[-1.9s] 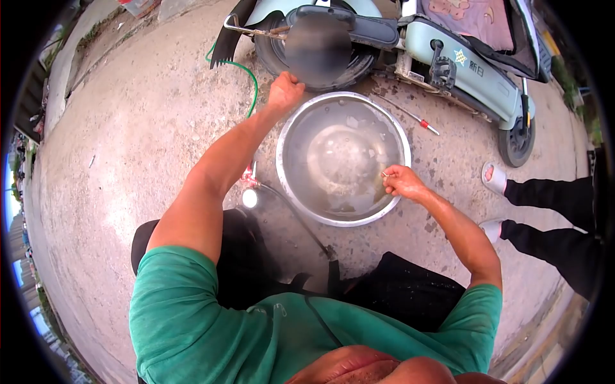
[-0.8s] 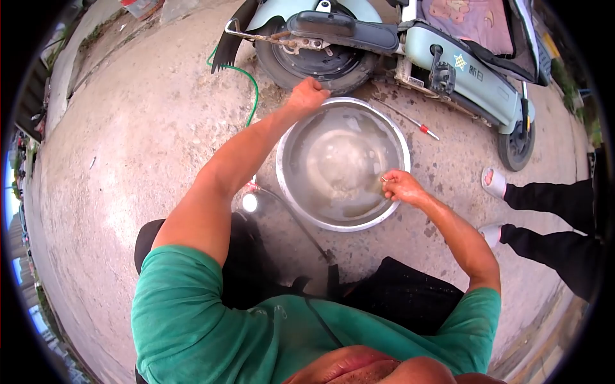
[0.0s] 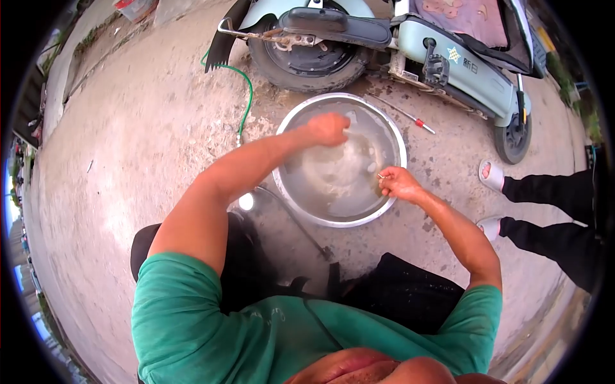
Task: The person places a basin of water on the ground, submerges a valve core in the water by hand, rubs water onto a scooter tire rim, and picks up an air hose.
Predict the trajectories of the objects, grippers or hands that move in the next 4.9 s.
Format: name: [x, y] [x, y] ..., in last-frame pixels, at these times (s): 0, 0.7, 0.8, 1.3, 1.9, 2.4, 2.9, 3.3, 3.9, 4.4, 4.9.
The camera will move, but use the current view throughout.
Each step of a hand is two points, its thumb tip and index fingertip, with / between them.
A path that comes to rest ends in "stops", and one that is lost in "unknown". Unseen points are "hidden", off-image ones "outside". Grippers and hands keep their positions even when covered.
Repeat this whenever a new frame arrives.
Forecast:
left hand: [345, 134]/[344, 127] [356, 112]/[354, 121] [337, 77]/[336, 81] [274, 70]/[267, 73] [290, 84]/[279, 85] [322, 99]/[310, 100] [370, 45]/[351, 31] [350, 142]/[351, 129] [332, 78]/[323, 86] [288, 71]/[282, 72] [280, 72]/[274, 77]

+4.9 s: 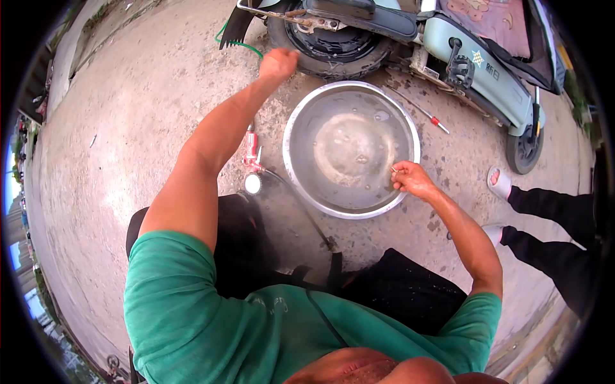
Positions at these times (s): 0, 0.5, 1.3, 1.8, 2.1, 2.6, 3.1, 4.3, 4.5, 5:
left hand: [299, 54]/[293, 59] [308, 66]/[302, 76] [343, 128]/[341, 123] [350, 108]/[342, 116] [303, 38]/[296, 39] [291, 51]/[287, 48] [321, 76]/[318, 70] [305, 65]/[302, 60] [308, 72]/[305, 64] [329, 87]/[326, 72]

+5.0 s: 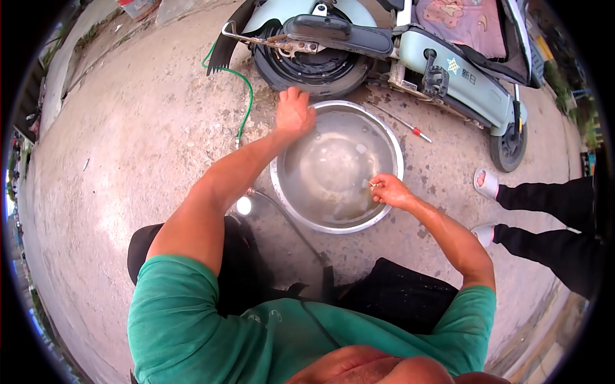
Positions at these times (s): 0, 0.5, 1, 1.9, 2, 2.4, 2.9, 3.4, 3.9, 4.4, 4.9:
left hand: [311, 109]/[308, 95] [339, 119]/[336, 103] [314, 118]/[310, 99] [354, 121]/[349, 101] [355, 122]/[350, 102] [344, 126]/[341, 109] [342, 127]/[339, 113] [341, 129]/[339, 116] [332, 147]/[328, 142] [310, 73]/[307, 74] [353, 185]/[352, 181]

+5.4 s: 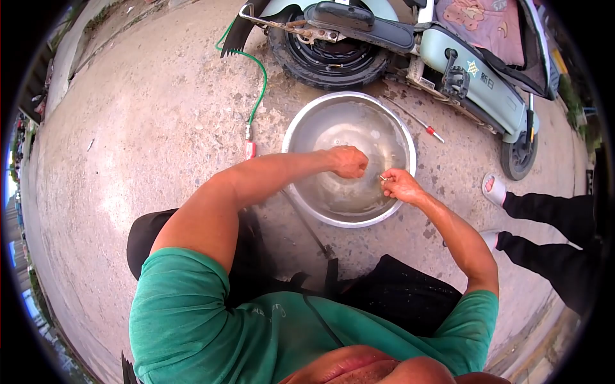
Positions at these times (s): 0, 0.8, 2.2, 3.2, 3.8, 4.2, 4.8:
left hand: [360, 174]/[358, 169] [336, 66]/[340, 74] [357, 159]/[354, 156] [359, 162]/[356, 159] [359, 164]/[357, 159] [358, 147]/[363, 131] [357, 145]/[361, 128]

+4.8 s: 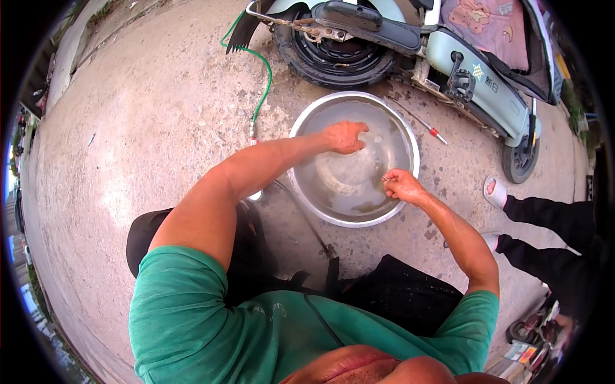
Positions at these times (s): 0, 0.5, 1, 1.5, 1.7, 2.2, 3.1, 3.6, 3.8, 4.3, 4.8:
red tire inflator with gauge and green air hose: [254, 143] [254, 143] [254, 143] [254, 143] [254, 143] [254, 143] [244, 147] [199, 127] [196, 132] [196, 139] [186, 146]
left hand: [362, 145]/[366, 128] [357, 118]/[352, 93] [343, 89]/[334, 63] [338, 82]/[336, 63] [337, 75]/[335, 61] [268, 101]/[271, 89] [258, 174]/[257, 171] [203, 136]/[202, 136] [203, 148]/[202, 147] [206, 165]/[200, 158] [174, 151]/[181, 156]
right hand: [385, 183]/[383, 181] [386, 185]/[384, 181] [386, 184]/[384, 181] [386, 183]/[385, 182] [386, 183]/[385, 183] [373, 185]/[377, 186] [403, 139]/[404, 143] [433, 139]/[436, 132] [434, 140]/[437, 130] [431, 134]/[437, 132] [428, 141]/[433, 136]

